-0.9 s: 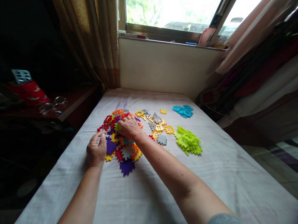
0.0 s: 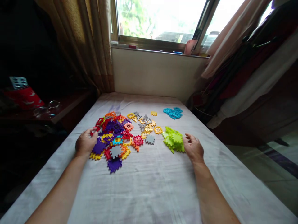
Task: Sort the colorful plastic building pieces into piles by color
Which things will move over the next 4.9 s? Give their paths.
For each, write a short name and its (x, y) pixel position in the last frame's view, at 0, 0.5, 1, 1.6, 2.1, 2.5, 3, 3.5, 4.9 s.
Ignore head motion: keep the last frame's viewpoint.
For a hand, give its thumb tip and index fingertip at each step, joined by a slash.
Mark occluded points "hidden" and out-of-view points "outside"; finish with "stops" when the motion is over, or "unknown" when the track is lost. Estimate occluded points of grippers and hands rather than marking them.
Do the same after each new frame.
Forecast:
lime green open frame tile: (101, 121) (103, 119) (105, 119) (160, 132) (171, 132) (169, 132) hidden hidden hidden
pile of lime green tiles: (174, 139) (174, 139) (174, 139) (174, 139) (174, 139) (174, 139) (174, 139) (174, 139) (180, 131)
left hand: (96, 132)/(97, 129) (104, 124)/(103, 122) (105, 120)/(104, 120) (158, 128)/(154, 131) (167, 132)/(166, 132) (124, 129)/(120, 124) (114, 127)/(112, 127) (123, 121)/(118, 123) (150, 143)/(153, 139)
right hand: (184, 137)/(184, 135) (185, 137)/(183, 136) (187, 137)/(184, 135) (190, 137)/(187, 135) (187, 134)/(183, 135) (186, 135)/(181, 136) (185, 135)/(181, 137) (187, 135)/(182, 137) (168, 134)/(169, 131)

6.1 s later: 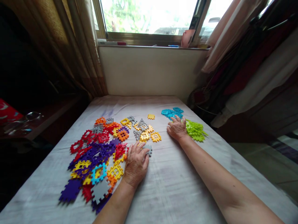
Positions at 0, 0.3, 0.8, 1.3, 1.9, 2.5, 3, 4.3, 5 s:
pile of mixed-color tiles: (100, 156) (100, 156) (101, 157) (105, 156) (115, 157) (116, 159) (114, 156) (121, 157) (121, 155)
small yellow square tile: (151, 116) (151, 117) (134, 130) (135, 131) (135, 131) (135, 131) hidden hidden hidden
gray solid square tile: (148, 151) (148, 151) (148, 151) (148, 151) (148, 151) (148, 151) (143, 173) (158, 160) (172, 160)
gray solid square tile: (100, 190) (100, 190) (100, 190) (100, 190) (100, 190) (100, 190) hidden (149, 169) (148, 172)
left hand: (145, 155)/(150, 151) (138, 151)/(141, 142) (136, 148)/(139, 139) (72, 146)/(68, 139) (100, 125)/(96, 120) (103, 136)/(101, 127) (113, 194)/(112, 164) (102, 184)/(101, 170) (106, 190)/(106, 174)
right hand: (168, 126)/(167, 126) (150, 118)/(152, 114) (138, 128)/(136, 129) (150, 140)/(150, 136) (146, 141)/(147, 136) (146, 141)/(146, 135) (109, 213)/(108, 182) (156, 167)/(161, 156) (147, 173)/(144, 160)

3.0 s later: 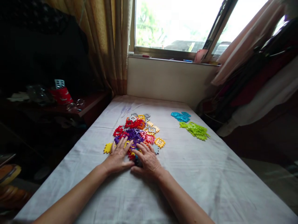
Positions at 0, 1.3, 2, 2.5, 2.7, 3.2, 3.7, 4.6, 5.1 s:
gray solid square tile: (155, 149) (167, 144) (178, 146) (178, 146) (178, 146) hidden hidden hidden hidden
gray solid square tile: hidden (159, 147) (159, 149) (159, 151) (165, 149) (177, 146) hidden hidden hidden
gray openwork tile: hidden hidden hidden hidden hidden hidden (155, 127) (175, 137) (173, 133)
left hand: (132, 161)/(132, 141) (125, 152)/(125, 144) (129, 155)/(129, 146) (150, 156)/(151, 147) (145, 152)/(146, 146) (142, 151)/(143, 143) (117, 131)/(116, 129) (114, 134)/(115, 133) (115, 134)/(115, 133)
right hand: (131, 169)/(131, 150) (165, 148)/(169, 142) (157, 152)/(156, 143) (156, 154)/(157, 145) (161, 150)/(165, 143) (174, 147)/(178, 142) (168, 139)/(168, 134) (173, 139)/(175, 135) (172, 135)/(173, 131)

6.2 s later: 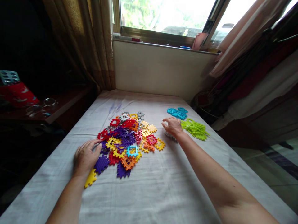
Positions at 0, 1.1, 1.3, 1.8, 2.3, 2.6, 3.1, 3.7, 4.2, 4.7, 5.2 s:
gray triangular tile: hidden (166, 128) (169, 133) hidden hidden hidden hidden hidden hidden hidden hidden
gray lattice tile: hidden hidden hidden hidden (138, 137) (138, 137) (140, 136) (170, 129) (167, 133) hidden hidden
left hand: (99, 144)/(100, 141) (100, 144)/(101, 142) (100, 144)/(101, 142) (100, 144)/(101, 142) (100, 145)/(101, 142) (100, 145)/(101, 142) (100, 145)/(101, 142) (100, 145)/(100, 142) (101, 144)/(102, 140) (98, 138)/(98, 135) (109, 130)/(108, 129)
right hand: (162, 124)/(162, 122) (166, 127)/(163, 126) (172, 132)/(167, 129) (162, 128)/(159, 126) (141, 141)/(144, 148) (140, 138)/(139, 134) (138, 139)/(138, 136) (173, 127)/(173, 128) (169, 126)/(169, 128) (149, 132)/(149, 136) (174, 137)/(170, 140)

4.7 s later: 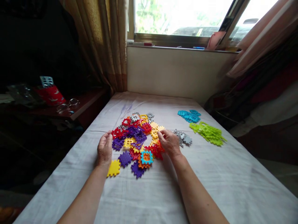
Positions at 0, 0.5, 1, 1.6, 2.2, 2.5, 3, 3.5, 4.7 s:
small gray openwork tile: hidden (121, 127) (120, 129) (120, 127) (172, 128) (178, 133) (175, 133) hidden hidden
gray perforated square tile: (136, 117) (136, 117) (136, 117) (136, 117) (136, 117) (136, 117) (135, 116) (135, 115) (182, 133)
left hand: (112, 135)/(112, 132) (121, 129)/(119, 127) (124, 132)/(120, 129) (118, 127)/(115, 129) (170, 128)/(169, 129) (175, 134)/(175, 132) (137, 120)/(133, 114) (137, 118)/(134, 113) (147, 131)/(146, 125)
right hand: (159, 132)/(159, 137) (185, 140)/(181, 143) (205, 135)/(200, 138) (203, 135)/(197, 138) (206, 133)/(198, 136) (205, 132)/(198, 135) (202, 132)/(196, 134) stops

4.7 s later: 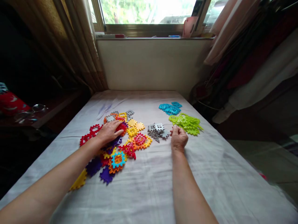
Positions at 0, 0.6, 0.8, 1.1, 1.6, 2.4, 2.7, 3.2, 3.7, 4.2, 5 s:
gray solid toothed tile: (110, 118) (110, 118) (111, 120) (113, 120) (148, 118) (153, 124) (153, 124) (153, 124) hidden hidden hidden
gray solid toothed tile: hidden hidden hidden hidden (111, 124) (111, 124) (111, 124) (117, 116) (158, 126) (154, 125) (154, 125)
left hand: (123, 130)/(123, 123) (106, 124)/(106, 120) (112, 125)/(113, 118) (114, 121)/(114, 121) (146, 115)/(145, 116) (127, 120)/(128, 118) (109, 125)/(109, 122) (117, 114)/(115, 114) (155, 127)/(156, 127) (116, 125)/(116, 123) (109, 115)/(109, 115)

